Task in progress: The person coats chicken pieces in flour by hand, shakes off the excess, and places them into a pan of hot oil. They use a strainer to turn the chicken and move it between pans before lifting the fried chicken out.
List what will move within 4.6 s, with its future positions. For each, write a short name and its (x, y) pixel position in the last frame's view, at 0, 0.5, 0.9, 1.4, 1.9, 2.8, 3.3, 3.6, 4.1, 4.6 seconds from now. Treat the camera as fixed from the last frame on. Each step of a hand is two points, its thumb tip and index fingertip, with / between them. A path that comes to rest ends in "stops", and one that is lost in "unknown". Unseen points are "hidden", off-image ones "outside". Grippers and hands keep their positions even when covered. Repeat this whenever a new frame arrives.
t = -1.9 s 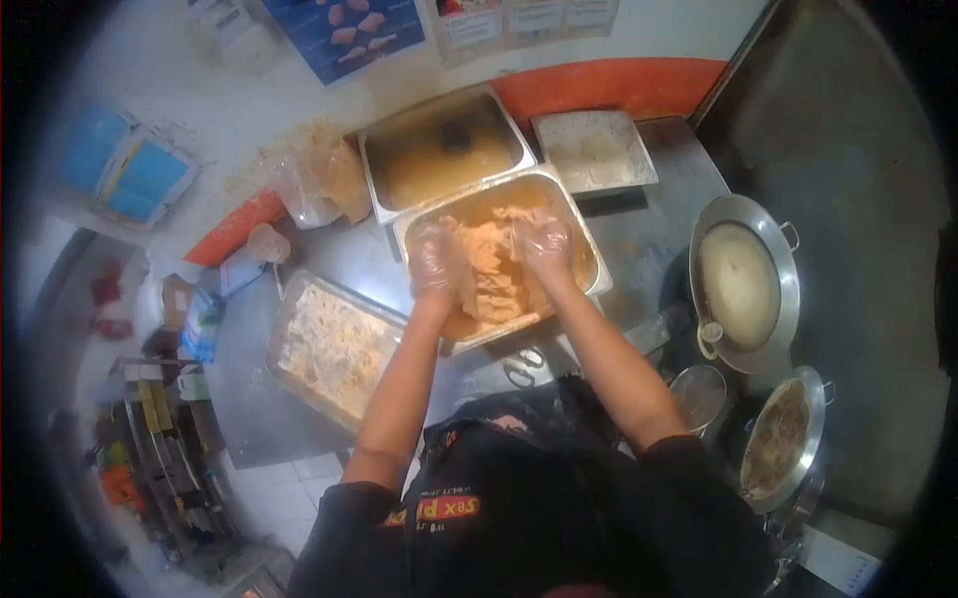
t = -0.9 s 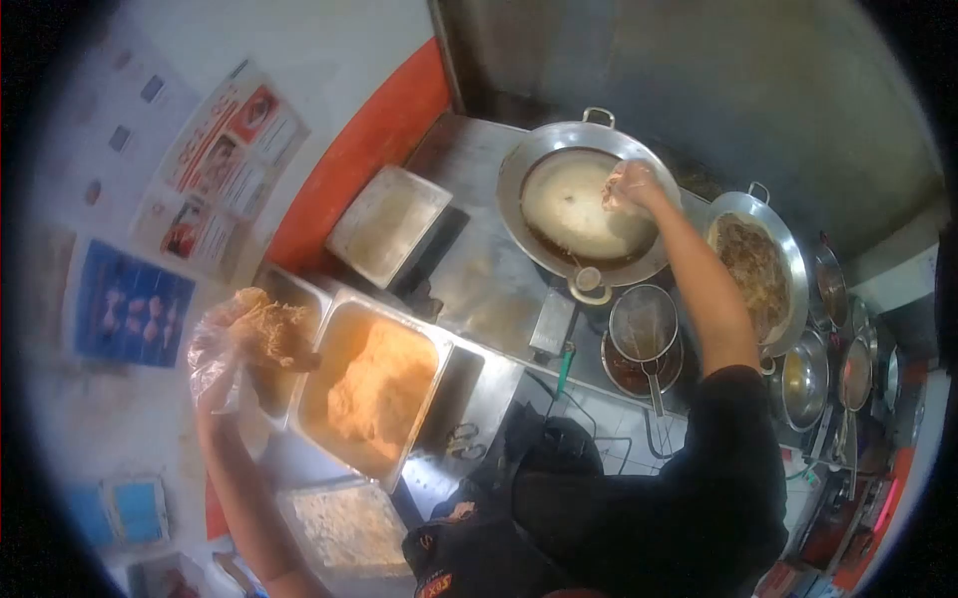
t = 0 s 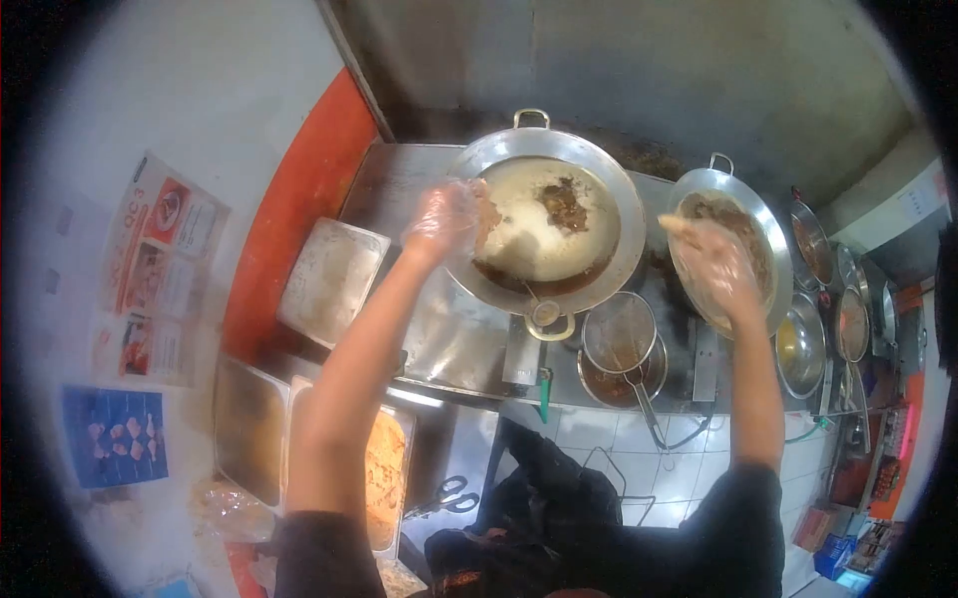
flour-coated chicken piece: (481, 214) (496, 226) (485, 233) (485, 233) (485, 233) hidden hidden hidden hidden hidden
flour-coated chicken piece: hidden hidden hidden hidden hidden hidden hidden hidden (319, 429) (340, 432)
left hand: (477, 210)/(478, 200) (482, 223)/(480, 220) (277, 398)/(275, 374) (326, 488)/(315, 483) (345, 488)/(325, 479) (315, 476)/(320, 474) (318, 487)/(314, 486) (315, 483)/(321, 479) stops
right hand: (687, 251)/(687, 230) (692, 358)/(691, 344) (433, 427)/(422, 406) (341, 465)/(342, 456) (345, 458)/(337, 449) (337, 444)/(339, 434) (332, 414)/(334, 403) (339, 429)/(343, 419) (326, 453)/(328, 441) (333, 460)/(333, 448)

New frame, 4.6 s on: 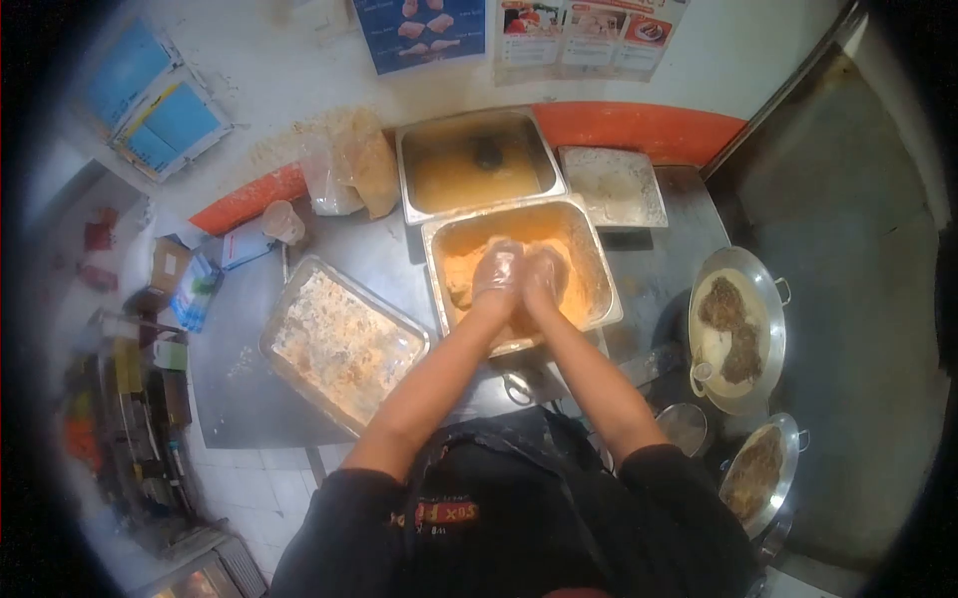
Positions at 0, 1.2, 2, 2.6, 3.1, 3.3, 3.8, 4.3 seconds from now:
flour-coated chicken piece: (539, 254) (537, 260) (738, 366) (770, 378) hidden hidden hidden hidden
flour-coated chicken piece: (501, 247) (518, 259) (536, 252) (749, 302) (735, 317) (751, 327) hidden hidden
left hand: (516, 256)/(515, 254) (506, 256)/(510, 246) (508, 239)/(500, 233) (731, 297)/(739, 285) (724, 323)/(727, 319) (727, 298)/(746, 293) (477, 284)/(477, 272) (464, 302)/(466, 292)
right hand: (520, 258)/(527, 254) (542, 259)/(547, 260) (747, 373)/(747, 376) (787, 431)/(790, 425) (730, 486)/(736, 481) (738, 439)/(746, 428) (576, 272)/(562, 265) (544, 302)/(542, 293)

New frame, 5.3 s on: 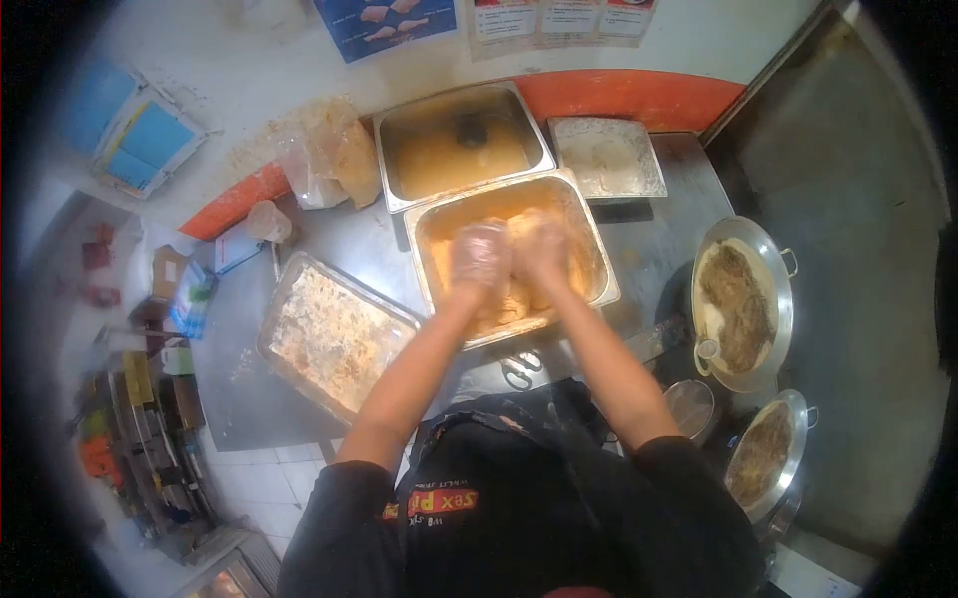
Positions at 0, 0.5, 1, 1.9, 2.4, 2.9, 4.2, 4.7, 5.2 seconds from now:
flour-coated chicken piece: (525, 229) (514, 220) (510, 227) (562, 241) (775, 295) (770, 320) hidden hidden hidden
flour-coated chicken piece: (491, 232) (488, 232) (465, 233) (435, 250) (416, 262) (446, 234) (706, 295) stops
left hand: (499, 246)/(496, 244) (498, 245)/(491, 245) (486, 232)/(483, 239) (461, 253)/(455, 245) (423, 259)/(423, 250) (459, 223)/(461, 213) (699, 219)/(705, 219) (470, 282)/(468, 278) (475, 302)/(475, 298)
right hand: (526, 231)/(536, 229) (509, 232)/(518, 224) (524, 234)/(515, 232) (557, 246)/(556, 235) (779, 299)/(782, 284) (783, 317)/(784, 314) (735, 363)/(745, 350) (531, 305)/(533, 298) (513, 303)/(512, 300)

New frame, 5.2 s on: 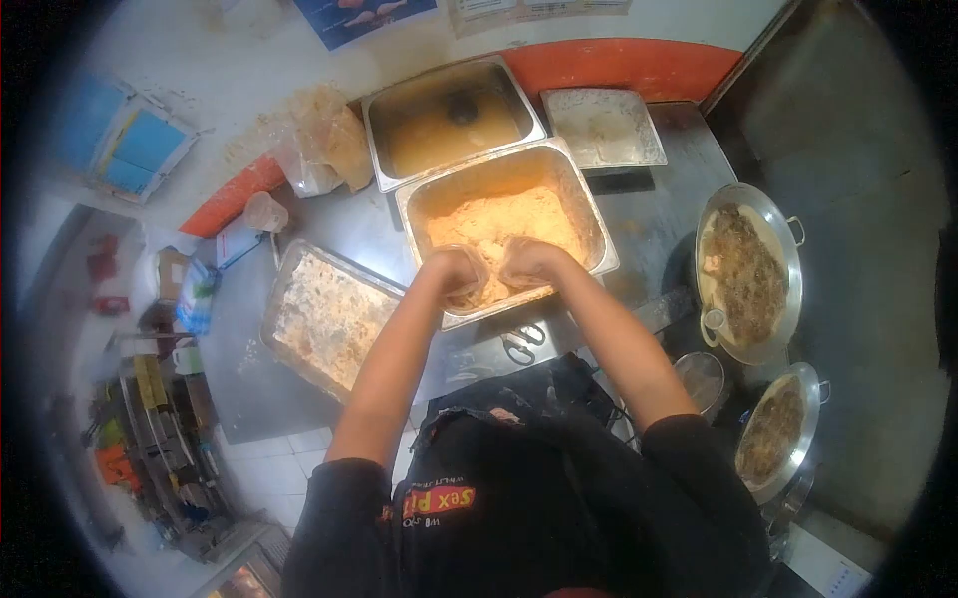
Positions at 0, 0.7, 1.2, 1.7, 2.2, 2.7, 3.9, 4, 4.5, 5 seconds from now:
flour-coated chicken piece: hidden hidden hidden hidden hidden hidden (504, 252) (501, 255) (483, 237) (481, 235)
left hand: (472, 277)/(473, 274) (481, 280)/(478, 281) (489, 265)/(486, 265) (500, 274)/(489, 259) (501, 257)/(485, 233) (483, 267)/(473, 258) (506, 257)/(498, 246) (501, 252)/(492, 242) (493, 227)/(483, 223) (488, 231)/(484, 231)
right hand: (510, 275)/(510, 273) (535, 246)/(536, 243) (543, 239)/(547, 226) (544, 239)/(549, 230) (550, 227)/(554, 218) (548, 233)/(553, 222) (541, 228)/(554, 217) (537, 230)/(552, 220) (515, 214)/(522, 215) (520, 224)/(523, 224)

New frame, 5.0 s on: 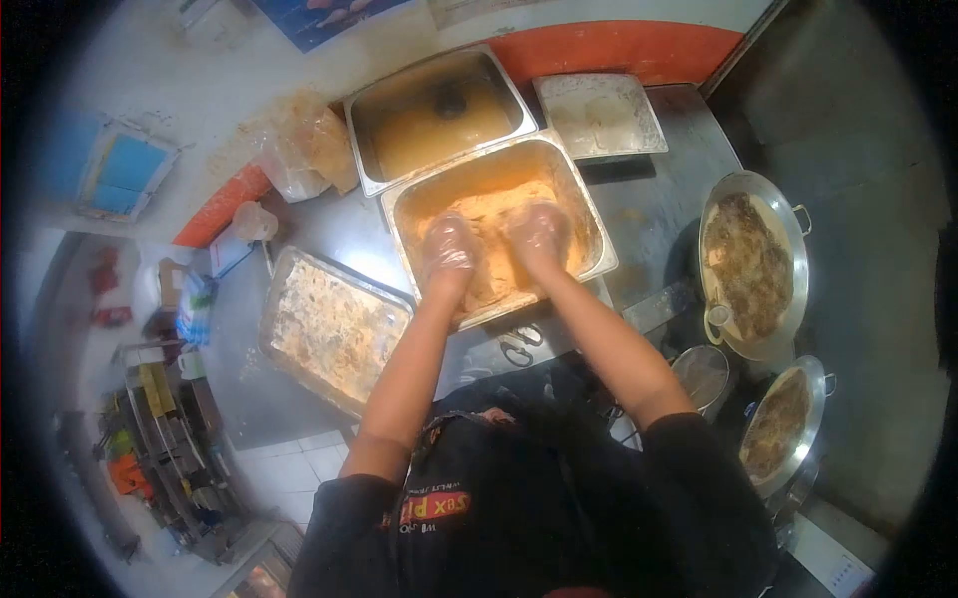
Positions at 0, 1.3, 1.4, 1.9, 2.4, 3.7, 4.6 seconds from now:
flour-coated chicken piece: (516, 223) (675, 211) (730, 225) (767, 314) hidden hidden hidden
flour-coated chicken piece: (472, 236) (456, 264) (456, 264) (445, 242) (519, 219) (795, 257) hidden
left hand: (478, 233)/(474, 233) (454, 251)/(445, 242) (456, 254)/(450, 241) (441, 247)/(440, 229) (524, 221)/(525, 198) (813, 227)/(811, 226) (484, 290)/(481, 291)
right hand: (512, 224)/(515, 223) (698, 217)/(696, 204) (746, 240)/(747, 227) (766, 312)/(770, 314) (798, 303)/(799, 297) (753, 469)/(750, 459) (479, 235)/(477, 223)

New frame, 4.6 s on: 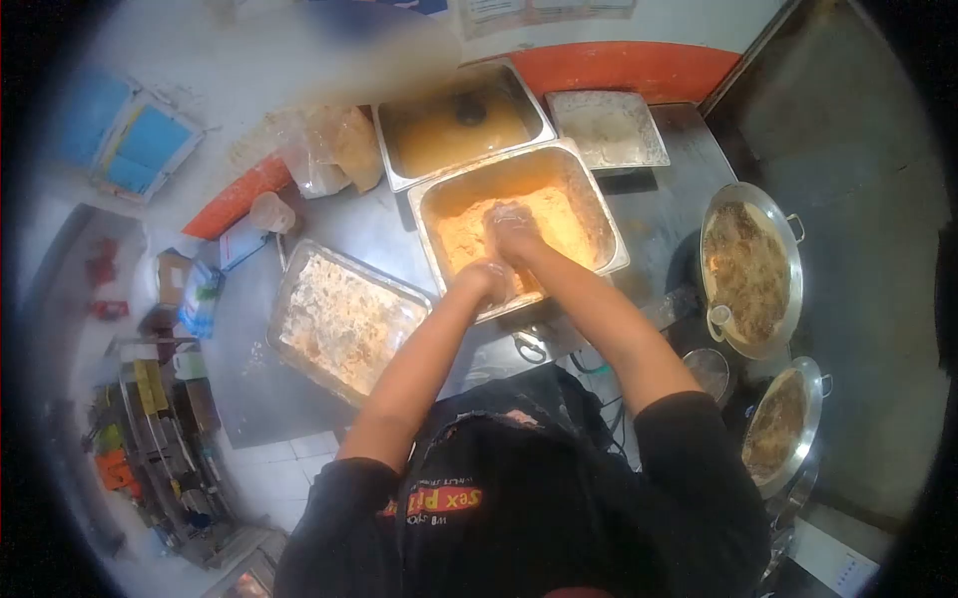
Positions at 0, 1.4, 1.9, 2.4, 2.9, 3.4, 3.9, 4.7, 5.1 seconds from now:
flour-coated chicken piece: hidden (548, 210) (521, 222) (528, 226) (540, 220) (536, 220) (566, 213) (566, 206) (692, 197)
flour-coated chicken piece: hidden (465, 206) (486, 220) (487, 226) (485, 220) (509, 222) (462, 226) (442, 198) (454, 150)
left hand: (500, 289)/(496, 290) (476, 213)/(475, 213) (490, 226)/(489, 224) (493, 226)/(492, 223) (505, 225)/(510, 230) (502, 234)/(500, 230) (464, 228)/(467, 229) (434, 197)/(445, 181) (431, 136)/(439, 116)
right hand: (498, 234)/(496, 224) (536, 211)/(548, 205) (517, 214)/(528, 212) (530, 217)/(534, 216) (530, 218)/(532, 222) (536, 221)/(535, 230) (558, 213)/(558, 214) (561, 207)/(567, 200) (706, 193)/(710, 188)

